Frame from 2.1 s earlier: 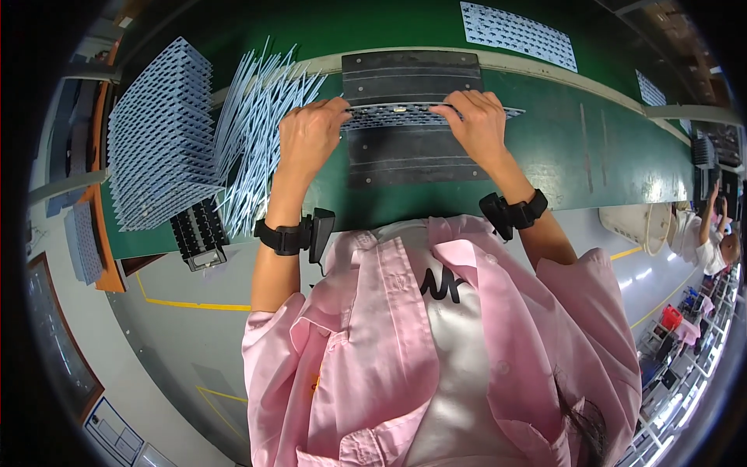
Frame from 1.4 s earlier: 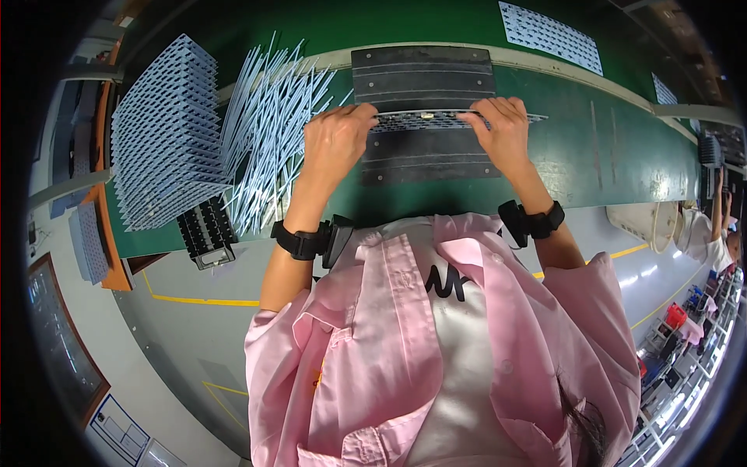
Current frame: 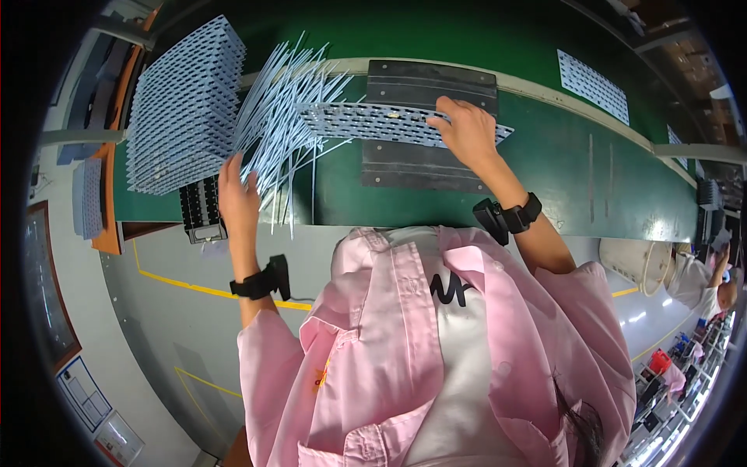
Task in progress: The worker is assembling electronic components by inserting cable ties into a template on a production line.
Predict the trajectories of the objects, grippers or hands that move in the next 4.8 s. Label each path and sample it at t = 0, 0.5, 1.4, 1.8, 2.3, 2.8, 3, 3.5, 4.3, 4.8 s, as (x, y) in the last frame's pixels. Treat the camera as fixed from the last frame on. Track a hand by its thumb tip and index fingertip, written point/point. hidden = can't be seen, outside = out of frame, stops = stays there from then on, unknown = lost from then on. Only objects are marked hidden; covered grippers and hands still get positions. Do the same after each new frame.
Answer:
white keyboard circuit board: (397, 124) (390, 123) (401, 118) (401, 116) (403, 109) (420, 40) (419, 33) (466, 23) stops
white keyboard circuit board: hidden hidden hidden hidden hidden hidden (181, 179) (210, 176) (516, 153) (408, 121)
left hand: (251, 173)/(241, 154) (346, 115)/(344, 103) (350, 126)/(343, 121) (350, 125)/(345, 120) (354, 112)/(355, 96) (226, 107)/(212, 81) (179, 187)/(167, 166) (171, 185)/(172, 177) (320, 156)/(320, 135) (349, 116)/(348, 102)
right hand: (432, 122)/(445, 113) (430, 115)/(444, 108) (453, 126)/(467, 125) (454, 127)/(470, 127) (454, 114)/(467, 106) (475, 50)/(483, 54) (468, 36)/(478, 36) (518, 38)/(517, 28) (542, 137)/(558, 137) (439, 110)/(457, 107)

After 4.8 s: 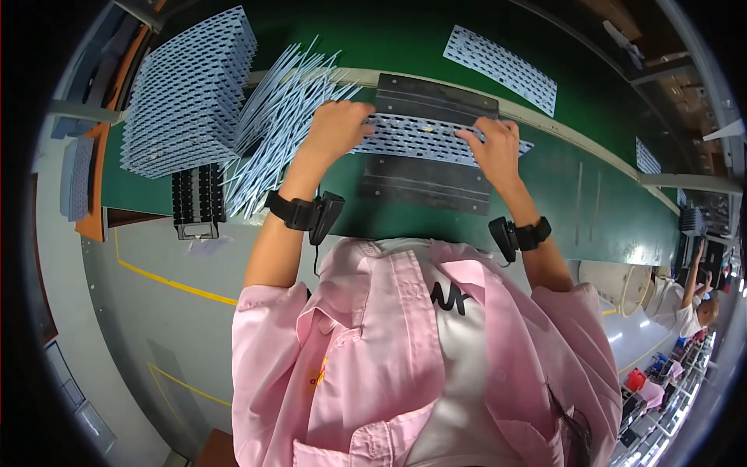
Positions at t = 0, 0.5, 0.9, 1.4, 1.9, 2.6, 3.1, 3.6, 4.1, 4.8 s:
white keyboard circuit board: (426, 139) (420, 138) (430, 111) (411, 130) (403, 135) (406, 119) (418, 59) (446, 55) stops
white keyboard circuit board: hidden hidden hidden hidden hidden hidden (170, 160) (170, 161) (228, 131) (493, 190)
left hand: (367, 126)/(368, 111) (371, 132)/(371, 118) (350, 98)/(338, 86) (259, 184)/(257, 173) (355, 130)/(357, 114) (357, 96)/(362, 70) (167, 173)/(159, 144) (159, 176)/(160, 158) (188, 152)/(188, 140) (497, 177)/(509, 160)
right hand: (459, 133)/(476, 131) (458, 144)/(471, 135) (463, 111)/(480, 110) (452, 131)/(468, 130) (443, 138)/(458, 136) (446, 107)/(454, 99) (456, 51)/(461, 53) unknown

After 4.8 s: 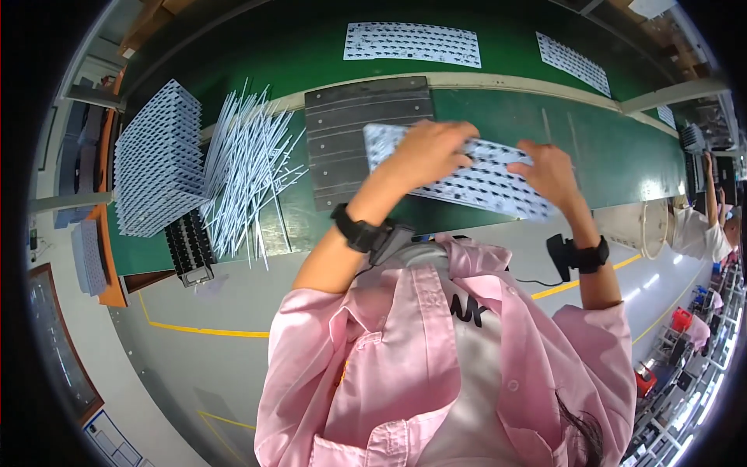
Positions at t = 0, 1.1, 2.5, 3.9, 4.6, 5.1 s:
white keyboard circuit board: (465, 170) (349, 135) (359, 124) (369, 109) (333, 140) (347, 119)
left hand: (458, 155)/(466, 133) (305, 140)/(301, 131) (295, 139)/(287, 123) (250, 199)/(250, 198) (299, 149)/(294, 139) (301, 119)/(299, 98)
right hand: (515, 170)/(523, 152) (397, 123)/(406, 116) (418, 113)/(426, 102) (430, 100)/(442, 98) (382, 127)/(391, 120) (384, 90)/(392, 84)

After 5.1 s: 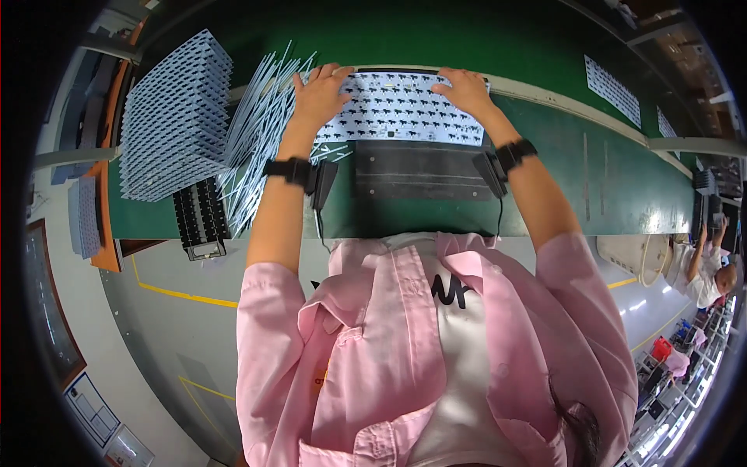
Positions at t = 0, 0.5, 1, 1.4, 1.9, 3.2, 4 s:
white keyboard circuit board: (399, 107) (389, 49) (404, 37) stops
white keyboard circuit board: hidden (172, 190) (170, 201) (385, 122) (505, 145) (390, 106) (383, 118)
left hand: (345, 97)/(347, 75) (165, 194)/(152, 170) (150, 208)/(149, 197) (355, 118)/(374, 101) (298, 159)/(294, 140) (351, 88)/(345, 74) (258, 168)/(250, 148)
right hand: (436, 84)/(445, 79) (434, 33)/(440, 33) (497, 34)/(492, 31) (426, 106)/(433, 92) (534, 124)/(543, 125) (419, 87)/(426, 76) (418, 111)/(430, 107)

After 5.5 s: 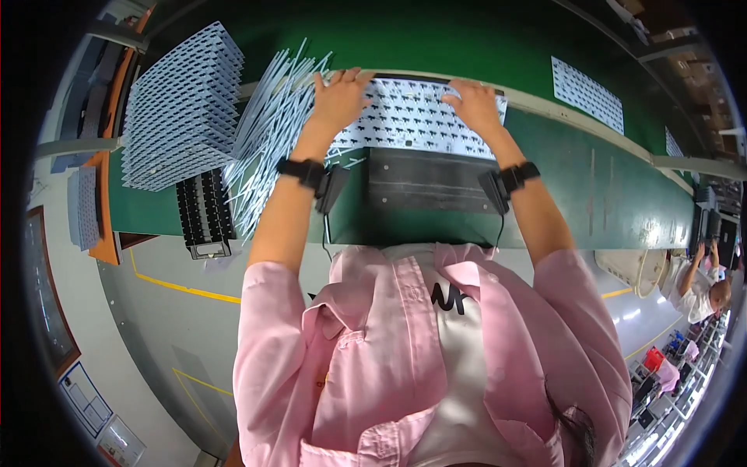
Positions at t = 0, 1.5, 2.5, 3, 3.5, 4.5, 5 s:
white keyboard circuit board: (411, 116) (452, 48) stops
white keyboard circuit board: hidden (480, 133) (392, 110) (521, 155) (359, 97) (375, 119) (372, 119)
left hand: (368, 101)/(371, 79) (417, 113)/(427, 94) (343, 115)/(344, 97) (266, 157)/(260, 144) (300, 113)/(297, 80) (334, 120)/(329, 114) (329, 119)/(325, 111)
right hand: (447, 98)/(457, 90) (525, 132)/(531, 128) (424, 102)/(437, 95) (547, 141)/(555, 145) (382, 81)/(397, 77) (405, 116)/(420, 117) (400, 117)/(415, 116)

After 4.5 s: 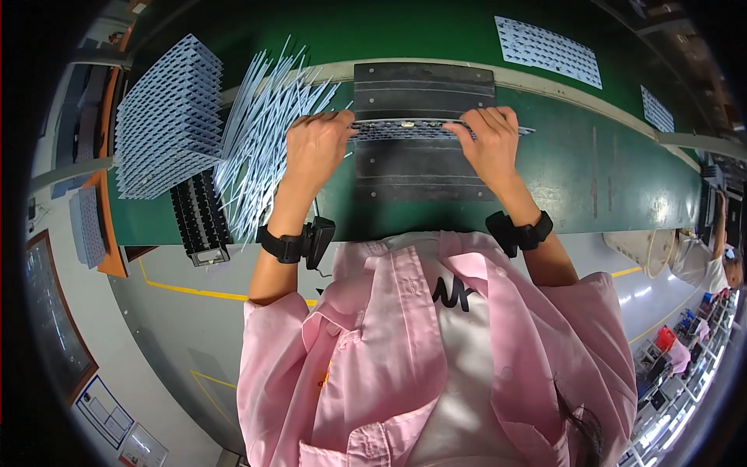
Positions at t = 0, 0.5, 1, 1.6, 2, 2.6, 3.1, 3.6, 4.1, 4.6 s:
white keyboard circuit board: (409, 128) (404, 129) (404, 107) (409, 116) (419, 117) (429, 120) (445, 99) (512, 85) (458, 108) (399, 127)
left hand: (354, 130)/(346, 122) (346, 128)/(341, 118) (319, 103)/(307, 71) (329, 120)/(321, 112) (339, 117)/(331, 109) (352, 122)/(345, 111) (349, 95)/(339, 86) (378, 140)/(374, 128) (281, 175)/(270, 169) (341, 125)/(335, 111)
right hand: (448, 125)/(467, 126) (441, 125)/(460, 125) (439, 89)/(458, 85) (454, 106)/(476, 102) (465, 108)/(486, 103) (476, 115)/(496, 113) (483, 89)/(504, 96) (565, 115)/(574, 132) (509, 116)/(529, 124) (436, 119)/(457, 115)

